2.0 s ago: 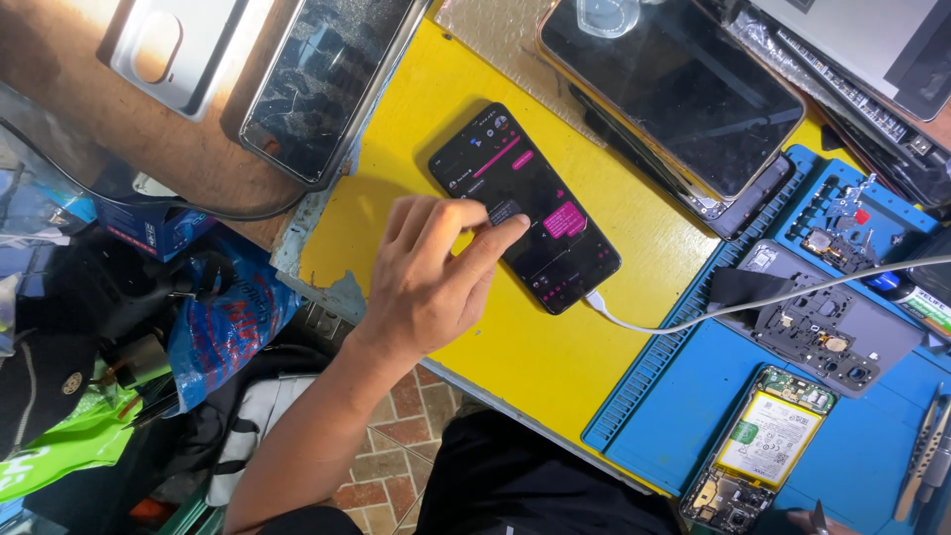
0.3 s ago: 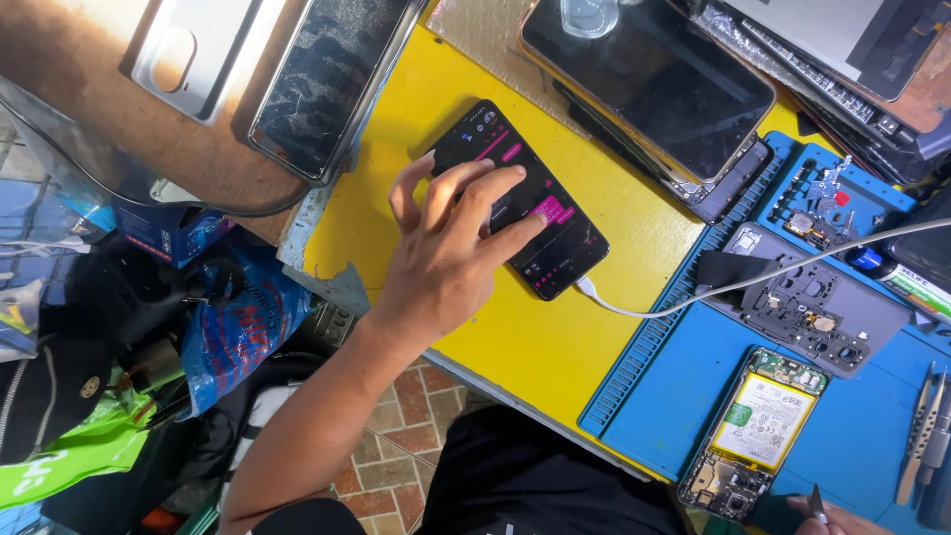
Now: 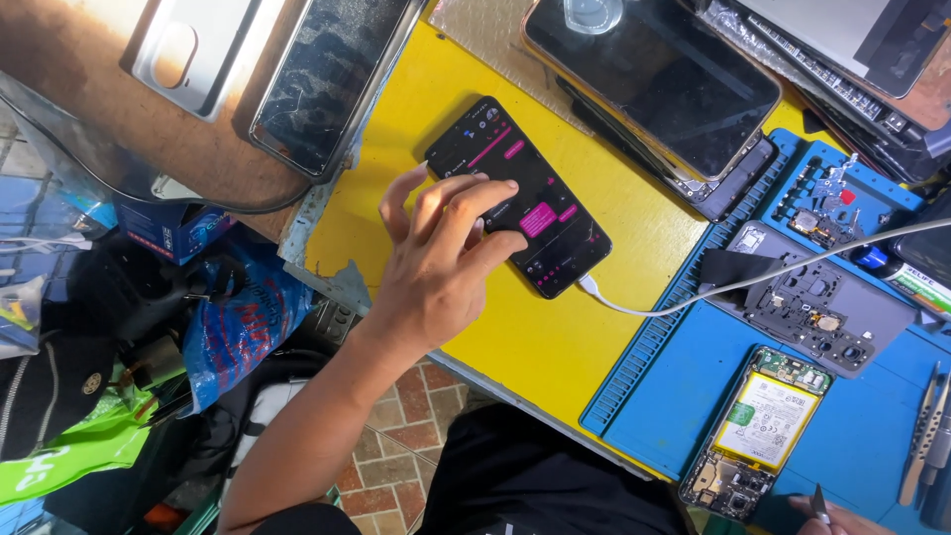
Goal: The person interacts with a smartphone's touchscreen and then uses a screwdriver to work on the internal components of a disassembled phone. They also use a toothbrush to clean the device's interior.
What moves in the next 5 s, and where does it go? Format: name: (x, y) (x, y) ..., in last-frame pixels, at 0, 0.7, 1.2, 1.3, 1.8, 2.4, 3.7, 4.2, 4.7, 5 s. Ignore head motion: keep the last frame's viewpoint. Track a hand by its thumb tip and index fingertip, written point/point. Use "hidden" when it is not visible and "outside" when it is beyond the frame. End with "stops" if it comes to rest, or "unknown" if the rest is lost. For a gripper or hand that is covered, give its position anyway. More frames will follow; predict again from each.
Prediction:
left hand: (474, 223)/(512, 247) (502, 234)/(559, 254) (524, 245)/(566, 266) (522, 245)/(569, 270) (488, 226)/(558, 238) (500, 226)/(558, 240) (479, 221)/(539, 243) (501, 217)/(559, 226) (537, 211)/(559, 212) (544, 208)/(557, 203)

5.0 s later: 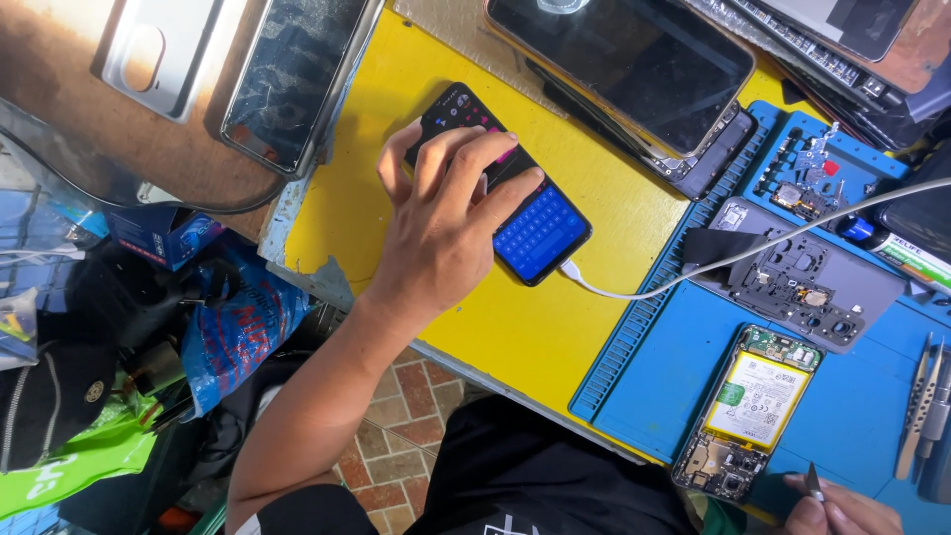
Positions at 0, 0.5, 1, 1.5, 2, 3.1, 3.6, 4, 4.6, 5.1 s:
silver precision knife: (819, 499) outside outside outside hidden (759, 522) (766, 529) outside outside outside
left hand: (519, 185)/(531, 179) (531, 216)/(577, 215) (683, 408)/(690, 401) (644, 386)/(649, 372) (678, 384)/(696, 384) (702, 448)/(700, 441) (698, 447)/(701, 444) (706, 423)/(729, 409) (714, 431)/(728, 408) (693, 455)/(728, 408)
right hand: (819, 478)/(805, 472) (811, 498)/(825, 511) outside outside outside (707, 462)/(726, 466) (703, 469)/(721, 472) (694, 483)/(711, 483) (693, 493)/(709, 496) (709, 465)/(731, 467)

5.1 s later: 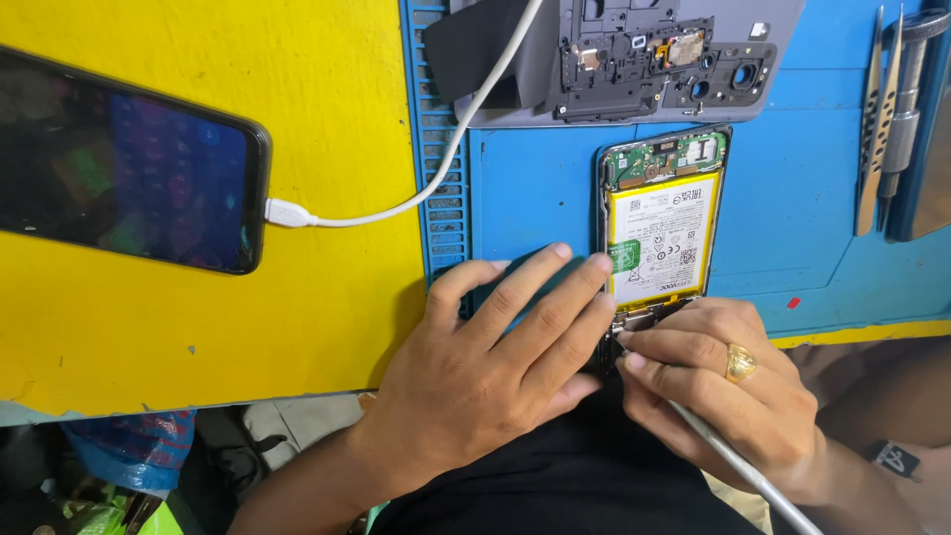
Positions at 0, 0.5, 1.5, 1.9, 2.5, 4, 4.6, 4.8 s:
disassembled phone with yellow-edged battery: (658, 250) (655, 247) (659, 237) (659, 229) (668, 261) (646, 289) (668, 254) (666, 255)
silver precision knife: (721, 446) (713, 426) (701, 359) (690, 354) (832, 390) outside (915, 373) (903, 356)
left hand: (598, 362)/(608, 299) (589, 351)/(595, 332) (605, 351)/(599, 321) (578, 349)/(591, 334) (673, 365)/(660, 296) (700, 319)/(682, 238) (682, 313)/(699, 201) (679, 312)/(684, 208)
right hand: (615, 377)/(639, 371) (606, 353)/(628, 348) (606, 266)/(630, 277) (604, 271)/(624, 283) (744, 332)/(765, 332) outside (744, 306)/(780, 288) (741, 293)/(773, 268)

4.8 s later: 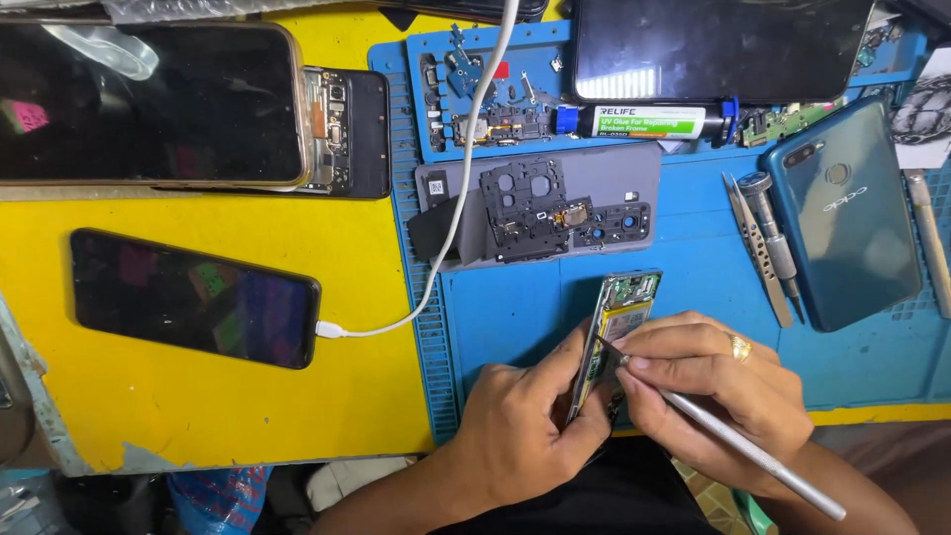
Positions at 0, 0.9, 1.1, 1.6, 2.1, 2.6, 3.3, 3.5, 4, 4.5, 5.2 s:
silver precision knife: (724, 432) (717, 454) (706, 456) (696, 465) (702, 463) (709, 464) (707, 464) (731, 416) (734, 418) (736, 415) (740, 399)
right hand: (619, 384)/(635, 367) (605, 397)/(621, 383) (605, 409)/(621, 397) (599, 433)/(609, 416) (595, 421)/(611, 413) (585, 419)/(610, 419) (589, 432)/(611, 425) (613, 364)/(630, 358) (611, 348)/(632, 347) (613, 341)/(637, 344) (614, 330)/(641, 333)

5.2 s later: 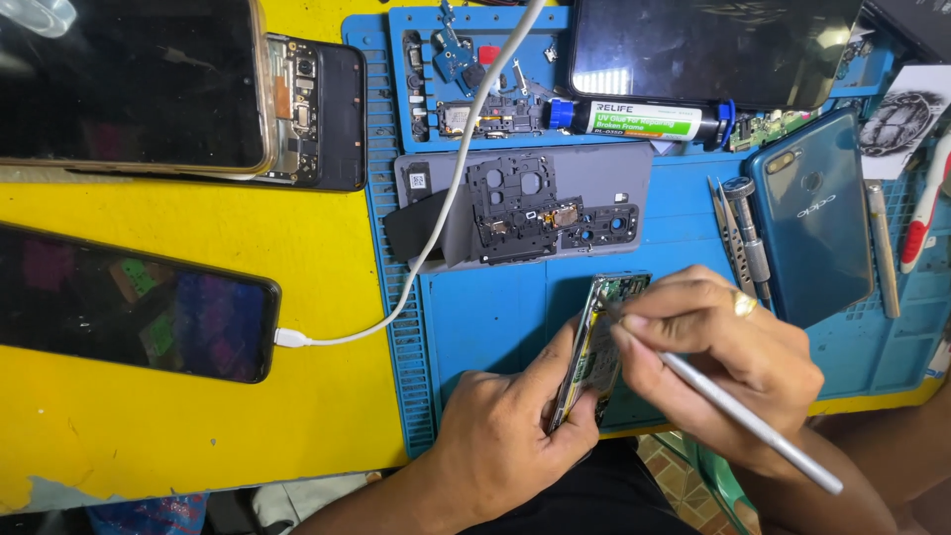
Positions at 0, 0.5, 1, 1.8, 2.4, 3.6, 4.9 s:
disassembled phone with yellow-edged battery: (594, 354) (594, 355) (597, 343) (592, 350) (554, 385) (556, 415) (581, 437)
silver precision knife: (728, 403) (719, 424) (704, 463) (708, 504) (712, 325) (701, 331) (701, 331)
white and red toothbrush: (932, 190) (932, 190) (932, 190) (932, 190) (932, 190) (629, 378) (687, 383)
left hand: (583, 396)/(578, 321) (587, 396)/(579, 320) (583, 401)/(575, 318) (587, 409)/(579, 311) (540, 391)/(543, 322) (543, 474)/(572, 397) (573, 491)/(578, 379)
right hand: (608, 336)/(637, 338) (610, 365)/(629, 361) (595, 408)/(620, 404) (596, 445)/(614, 442) (678, 323)/(713, 328) (657, 408)/(625, 380) (630, 429)/(608, 395)

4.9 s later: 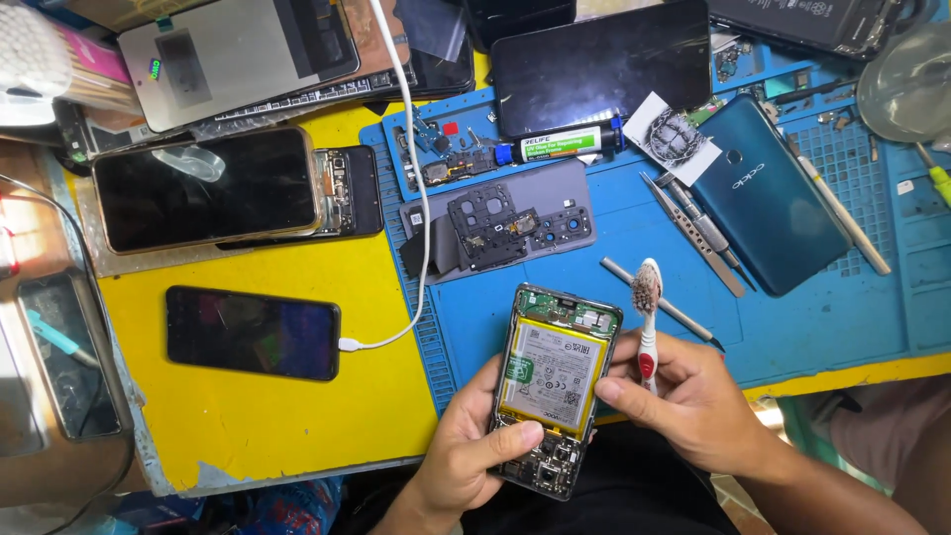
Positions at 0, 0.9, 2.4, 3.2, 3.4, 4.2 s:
disassembled phone with yellow-edged battery: (551, 392) (550, 403) (549, 416) (527, 410) (517, 384) (533, 350)
silver precision knife: (664, 305) (664, 305) (664, 305) (664, 305) (664, 305) (839, 253)
white and red toothbrush: (648, 345) (689, 305) (671, 317) (766, 221) (833, 165) (835, 155)
left hand: (541, 430)/(551, 351) (551, 422)/(567, 386) (544, 422)/(566, 387) (510, 404)/(531, 371) (511, 389)/(509, 351) (521, 375)/(521, 343)
right hand: (604, 390)/(588, 366) (614, 335)/(614, 329) (642, 341)/(665, 310) (757, 243)/(756, 210) (829, 181)/(862, 140) (783, 279)/(799, 267)

